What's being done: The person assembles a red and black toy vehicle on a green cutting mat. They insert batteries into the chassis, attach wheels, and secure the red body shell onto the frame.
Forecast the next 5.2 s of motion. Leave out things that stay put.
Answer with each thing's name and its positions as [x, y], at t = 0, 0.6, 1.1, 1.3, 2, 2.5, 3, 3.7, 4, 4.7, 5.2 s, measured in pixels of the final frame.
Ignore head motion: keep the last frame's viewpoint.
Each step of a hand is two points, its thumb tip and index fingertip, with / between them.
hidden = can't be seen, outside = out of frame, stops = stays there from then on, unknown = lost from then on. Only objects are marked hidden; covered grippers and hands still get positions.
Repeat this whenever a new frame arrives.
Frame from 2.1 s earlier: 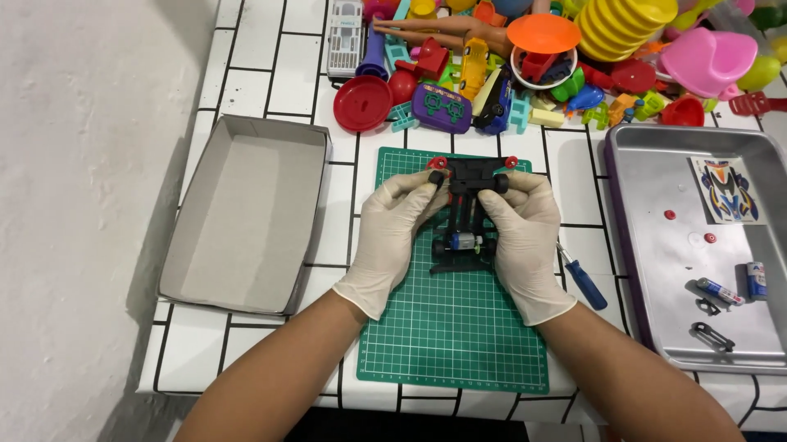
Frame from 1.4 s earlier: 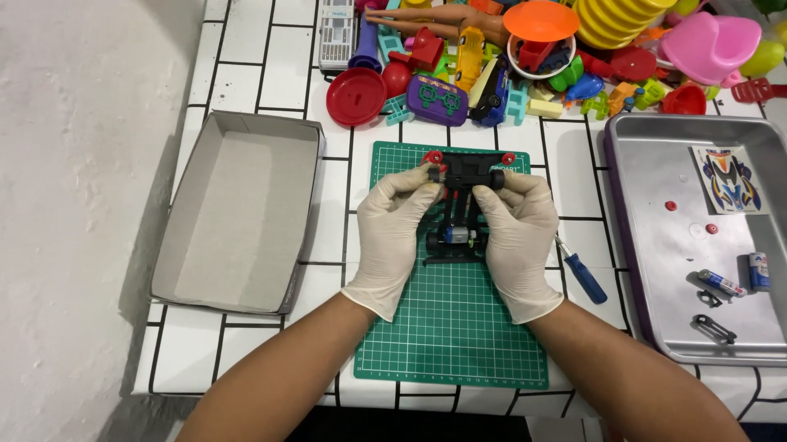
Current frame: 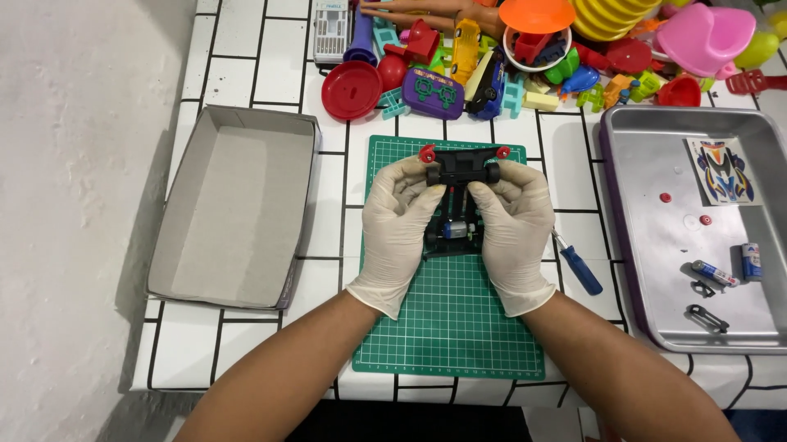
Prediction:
small black wheel: [433, 176] [445, 158] [437, 154] [437, 154] [441, 157] [446, 168] [446, 171] [430, 159] [427, 157] [444, 171] [448, 171]
left hand: [449, 183]/[428, 164] [453, 193]/[450, 184] [443, 186]/[439, 177] [443, 187]/[440, 178] [446, 190]/[443, 182] [451, 200]/[450, 185] [453, 205]/[454, 190] [436, 194]/[436, 183] [434, 191]/[433, 180] [451, 204]/[449, 191] [455, 206]/[451, 193]
right hand: [472, 179]/[497, 162] [476, 178]/[497, 155] [469, 180]/[488, 189] [470, 178]/[487, 178] [464, 186]/[527, 143] [466, 194]/[474, 158] [476, 189]/[474, 162] [500, 191]/[529, 148] [505, 194]/[515, 155] [466, 202]/[493, 147] [477, 191]/[493, 150]

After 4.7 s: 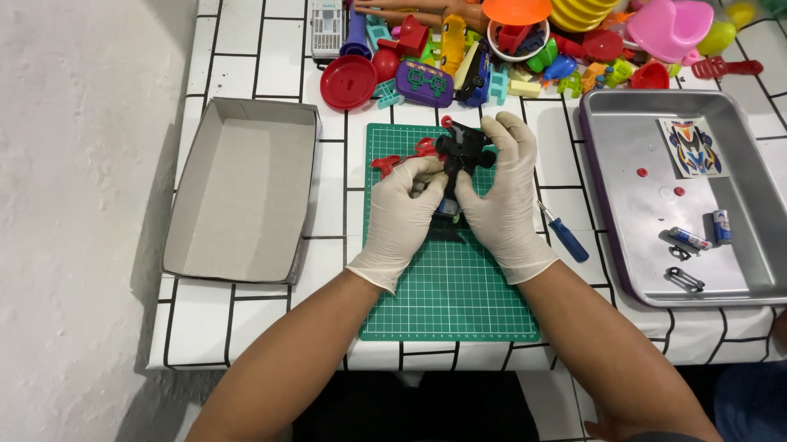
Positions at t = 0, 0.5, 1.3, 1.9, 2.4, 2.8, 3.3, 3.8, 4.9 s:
black toy car chassis: [455, 176] [458, 178] [450, 171] [452, 179] [453, 194] [458, 204] stops
small black wheel: [443, 145] [446, 145] [426, 136] [429, 140] [430, 158] [443, 167] stops
black plastic battery clip: [685, 279] [685, 279] [685, 279] [685, 279] [685, 279] [685, 279] [685, 279] hidden [453, 197]
left hand: [450, 175]/[448, 164] [453, 177]/[449, 166] [442, 169]/[436, 146] [441, 168]/[441, 153] [455, 181]/[450, 174] [464, 191]/[455, 186] [467, 191]/[457, 183] [450, 192]/[450, 191] [445, 180]/[451, 179]
right hand: [463, 175]/[487, 119] [473, 165]/[487, 123] [492, 154]/[493, 145] [472, 185]/[471, 198] [475, 175]/[496, 126] [467, 186]/[469, 133] [468, 184]/[473, 137] [660, 193]/[671, 227] [468, 203]/[463, 189]

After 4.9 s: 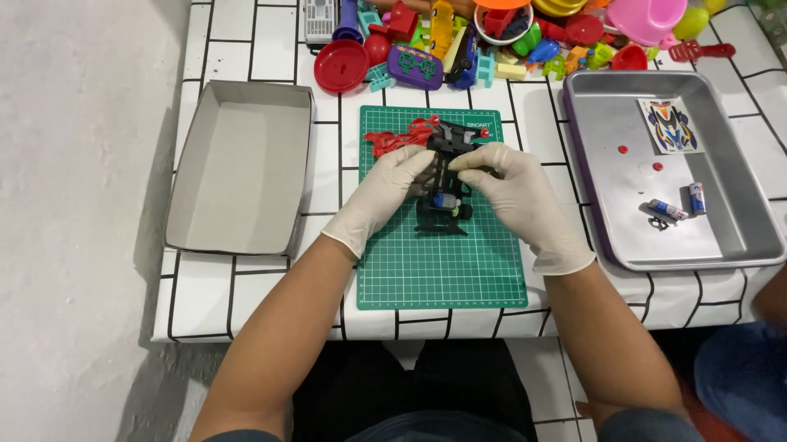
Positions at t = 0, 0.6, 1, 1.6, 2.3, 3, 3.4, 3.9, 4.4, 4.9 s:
black toy car chassis: [448, 178] [450, 181] [451, 180] [456, 171] [458, 175] [461, 174] [452, 195] [462, 205] [457, 211] [455, 209]
small black wheel: [434, 142] [438, 145] [434, 146] [439, 143] [441, 143] [441, 143] [440, 157] [438, 174] stops
black plastic battery clip: [444, 171] [449, 174] [450, 176] [456, 171] [458, 173] [460, 173] hidden hidden hidden hidden
red toy car body shell: [398, 139] [398, 139] [398, 139] [398, 139] [398, 139] [398, 139] [398, 139] [416, 147] [406, 139] [400, 137]
left hand: [436, 154]/[442, 155] [450, 166]/[445, 163] [449, 167]/[441, 161] [458, 163]/[451, 150] [459, 164]/[456, 154] [451, 157]/[454, 149] [424, 142]/[427, 128] [410, 136]/[415, 132] [438, 171]/[444, 167] [412, 161]/[424, 152]
right hand: [458, 175]/[454, 162] [451, 174]/[455, 159] [497, 162]/[498, 158] [460, 178]/[467, 166] [459, 181]/[468, 169] [464, 182]/[481, 157] [457, 196]/[470, 181] [469, 211]/[481, 192] [474, 214]/[467, 201] [672, 169]/[665, 164]

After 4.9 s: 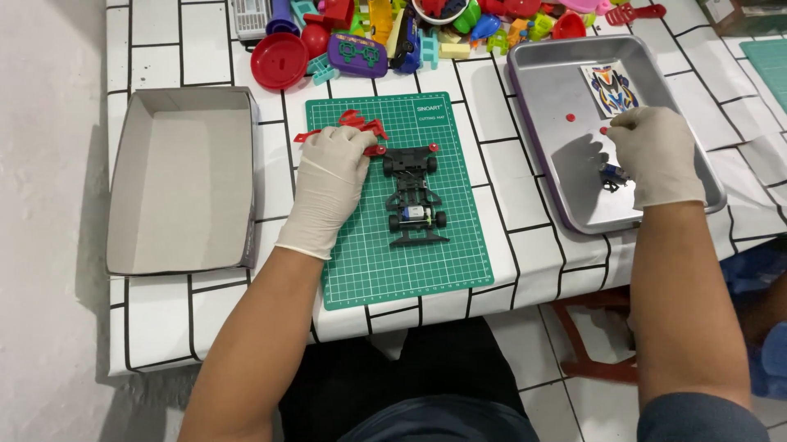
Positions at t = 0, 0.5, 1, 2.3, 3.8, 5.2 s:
small red roller: [604, 130] [551, 171] [497, 213] [449, 239] stops
left hand: [363, 154]/[374, 142] [394, 163]/[403, 153] [422, 196]/[429, 190] [428, 205]/[431, 192] [423, 177]/[425, 167] [421, 174]/[424, 167]
right hand: [616, 132]/[611, 128] [603, 138]/[607, 140] [499, 221]/[489, 205] [447, 245]/[444, 230] [605, 156]/[597, 157] [592, 160]/[581, 155]

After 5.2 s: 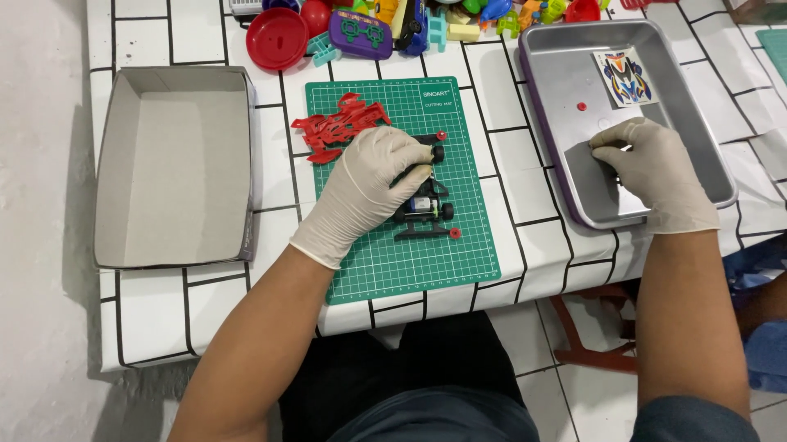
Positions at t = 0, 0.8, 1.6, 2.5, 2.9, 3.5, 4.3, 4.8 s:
black toy car chassis: [421, 190] [418, 217] [418, 217] [418, 217] [418, 217] [417, 184] stops
tiny metal screw: hidden [483, 175] [450, 172] [455, 178] [459, 187] [461, 228] hidden hidden
left hand: [429, 165]/[432, 157] [450, 178]/[444, 159] [455, 164]/[432, 170] [453, 192]/[446, 187] [459, 190]/[458, 179] [454, 242]/[454, 208] stops
right hand: [603, 153]/[591, 147] [484, 168]/[487, 162] [451, 178]/[456, 174] [455, 190]/[457, 183] [456, 192]/[461, 187] [469, 232]/[473, 231] [462, 232]/[471, 231] [462, 220]/[468, 228]

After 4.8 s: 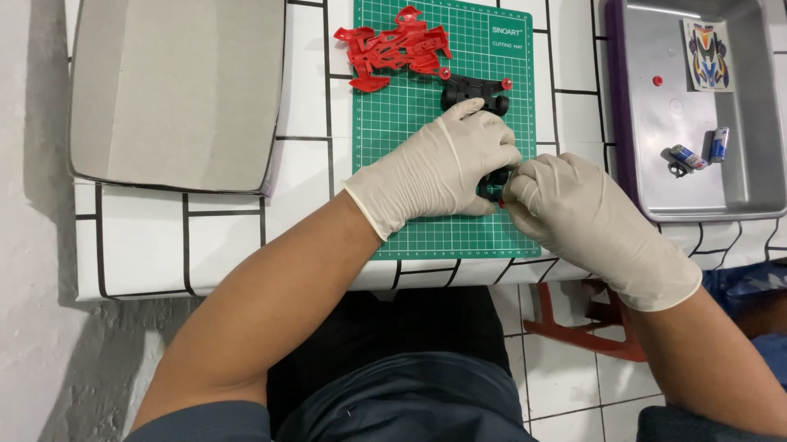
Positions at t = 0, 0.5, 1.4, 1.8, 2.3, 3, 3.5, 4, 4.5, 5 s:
right hand: [515, 188]/[521, 198] [514, 195]/[527, 201] [509, 199]/[527, 205] [508, 198]/[525, 206] [534, 204]/[535, 195] [506, 202]/[513, 200] [507, 199]/[513, 197] [506, 199]/[514, 199] [523, 210]/[523, 187] [510, 199]/[514, 198]

